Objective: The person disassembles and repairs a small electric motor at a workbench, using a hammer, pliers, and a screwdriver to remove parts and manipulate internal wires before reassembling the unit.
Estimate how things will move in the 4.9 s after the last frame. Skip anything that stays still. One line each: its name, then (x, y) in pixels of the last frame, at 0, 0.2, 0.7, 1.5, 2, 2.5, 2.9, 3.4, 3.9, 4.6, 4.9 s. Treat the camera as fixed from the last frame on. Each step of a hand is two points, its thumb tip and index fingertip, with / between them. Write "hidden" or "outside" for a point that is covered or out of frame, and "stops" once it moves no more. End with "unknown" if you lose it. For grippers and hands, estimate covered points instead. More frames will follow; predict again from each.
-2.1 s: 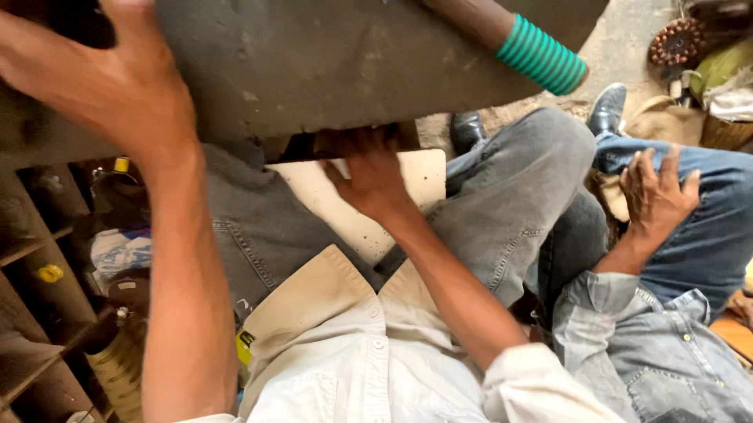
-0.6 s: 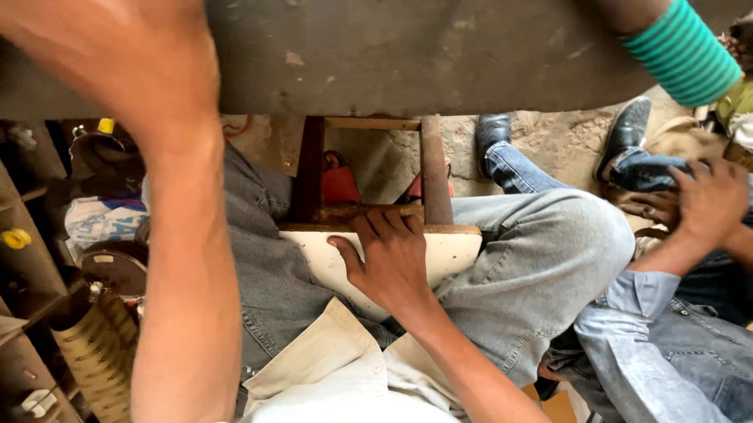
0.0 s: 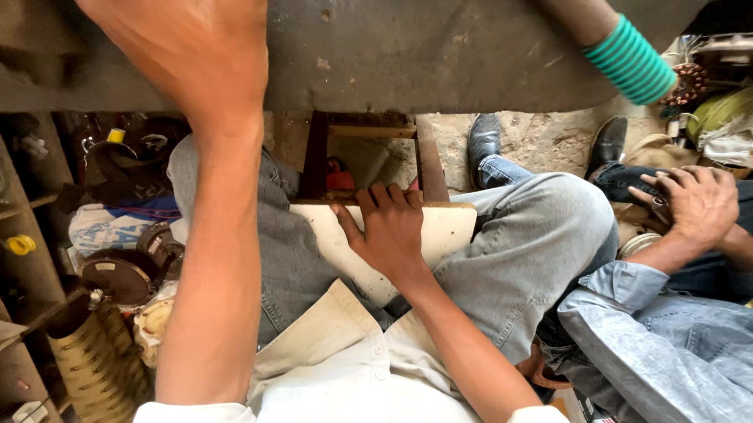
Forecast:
wooden stool with white seat: (379, 217) (374, 204) (382, 198) (362, 166) (378, 146) (376, 148) (365, 162) (349, 157) (343, 173) stops
hammer with green grip: (594, 26) (594, 26) (594, 26) (594, 26) (594, 26) (594, 26) (594, 26) (594, 26) outside outside outside
right hand: (338, 208)/(363, 203) (335, 187)/(362, 184) (344, 131)/(364, 130) (335, 134)/(353, 107) (339, 127)/(369, 112) (342, 126)/(364, 105) (328, 125)/(350, 98) (331, 138)/(321, 119) outside outside outside

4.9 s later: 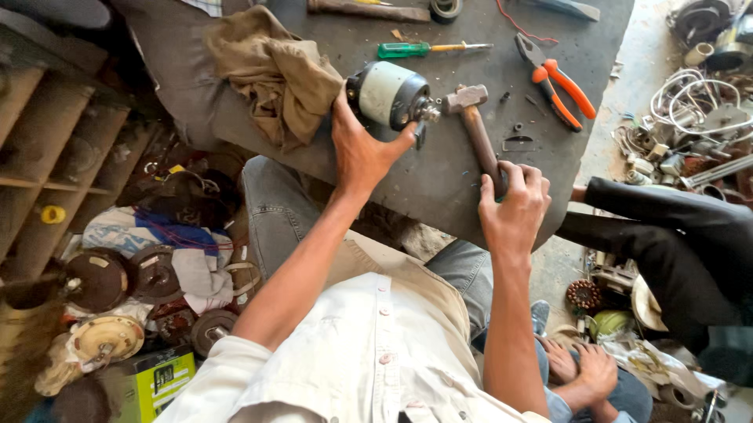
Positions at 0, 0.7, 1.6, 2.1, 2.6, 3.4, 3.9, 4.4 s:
small black and pale green electric motor: (389, 95) (475, 130) (413, 100) (414, 93) (417, 97) (418, 93) stops
hammer with green grip: (482, 143) (499, 182) (488, 137) stops
pliers with orange and black handles: (551, 76) (551, 76) (551, 76) (557, 62) (576, 32) (584, 16) stops
roll of black tape: (445, 8) (445, 8) (445, 8) (445, 8) (445, 8) (445, 8) (508, 13) (490, 13)
left hand: (413, 124)/(346, 81) (483, 174)/(454, 86) (435, 134)/(388, 53) (436, 127)/(392, 46) (437, 129)/(393, 50) (440, 127)/(392, 43) stops
right hand: (487, 178)/(502, 163) (482, 186)/(495, 166) (485, 177)/(503, 159) (557, 86)/(585, 53) (601, 23)/(601, 23) outside outside (481, 27)/outside

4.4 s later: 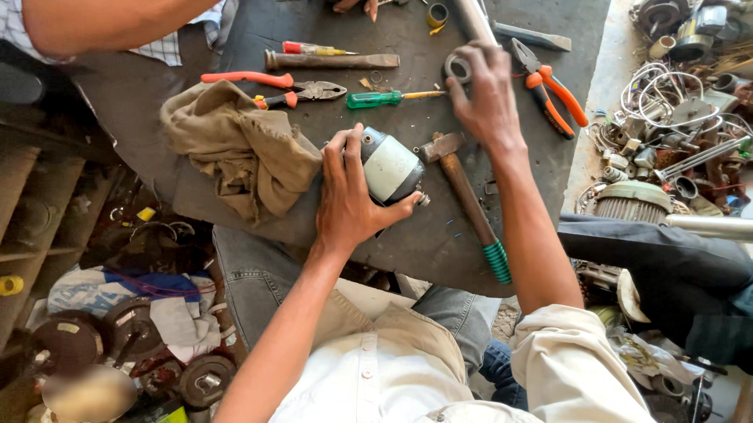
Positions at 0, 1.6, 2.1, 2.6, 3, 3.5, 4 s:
pliers with orange and black handles: (544, 83) (544, 83) (544, 83) (592, 31) (526, 47) (544, 69) hidden
roll of black tape: (459, 68) (424, 61) stops

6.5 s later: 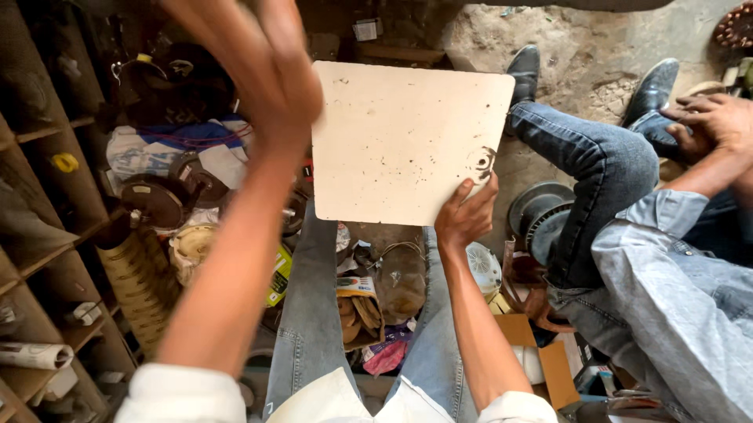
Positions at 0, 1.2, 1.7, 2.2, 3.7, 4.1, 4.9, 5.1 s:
wooden stool with white seat: (406, 143) (403, 155) (347, 149) (348, 156) (290, 107) (299, 132) (305, 128) (301, 126)
small white packet: (367, 29) (367, 29) (367, 29) (367, 29) (372, 72) (354, 102) (368, 95) (374, 101)
right hand: (471, 182)/(494, 173) (471, 178)/(480, 159) (424, 169)/(426, 164) (436, 135)/(435, 124) (375, 84)/(373, 73) (363, 111)/(356, 100) (371, 106)/(368, 89) (379, 108)/(373, 101)

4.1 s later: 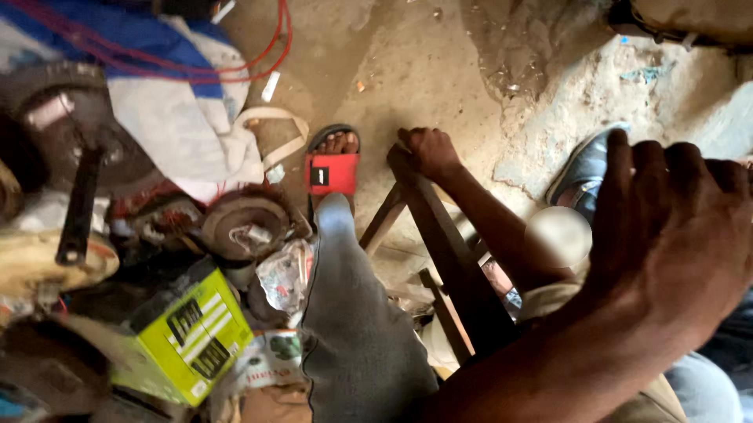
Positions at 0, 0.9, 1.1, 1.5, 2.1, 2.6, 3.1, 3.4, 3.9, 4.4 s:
wooden stool with white seat: (453, 282) (454, 260) (453, 259) (458, 272) (478, 278) (450, 266) (449, 269) (460, 293) (537, 366) (557, 410)
small white packet: (407, 141) (422, 139) (422, 146) (406, 151) (413, 155) (421, 148) (426, 141) (454, 141) (516, 72) (516, 72)
left hand: outside/(708, 188) (705, 210)/(678, 187) (697, 207)/(675, 185) (685, 213)/(674, 191) (622, 230)/(603, 207) (566, 236)/(549, 215) (552, 259)/(520, 206) (537, 248)/(510, 223) (506, 203)/(480, 193) (495, 208)/(469, 185)
right hand: (407, 152)/(404, 134) (425, 155)/(428, 131) (429, 158)/(423, 145) (411, 161)/(402, 145) (412, 166)/(408, 153) (415, 155)/(416, 141) (426, 151)/(423, 134) (450, 149)/(451, 134) (546, 283)/(522, 268) (558, 375)/(525, 337)

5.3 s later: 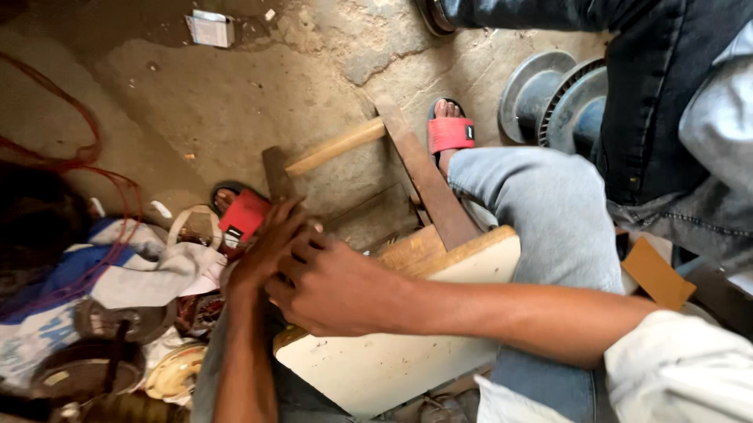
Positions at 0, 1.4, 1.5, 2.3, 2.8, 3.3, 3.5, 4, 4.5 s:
wooden stool with white seat: (382, 264) (406, 256) (403, 259) (384, 248) (352, 263) (352, 267) (355, 270) (361, 285) (364, 287)
left hand: (310, 241)/(317, 228) (340, 284)/(336, 274) (344, 281)/(340, 269) (346, 255)/(340, 252) (316, 253)/(311, 251) (309, 254)/(307, 255) (308, 256)/(305, 264) (324, 263)/(323, 270) (338, 261)/(335, 266)
right hand: (293, 311)/(297, 290) (351, 285)/(355, 268) (355, 282)/(360, 269) (348, 258)/(358, 248) (314, 255)/(329, 243) (308, 251)/(325, 244) (306, 254)/(326, 246) (323, 260)/(337, 249) (337, 257)/(349, 248)

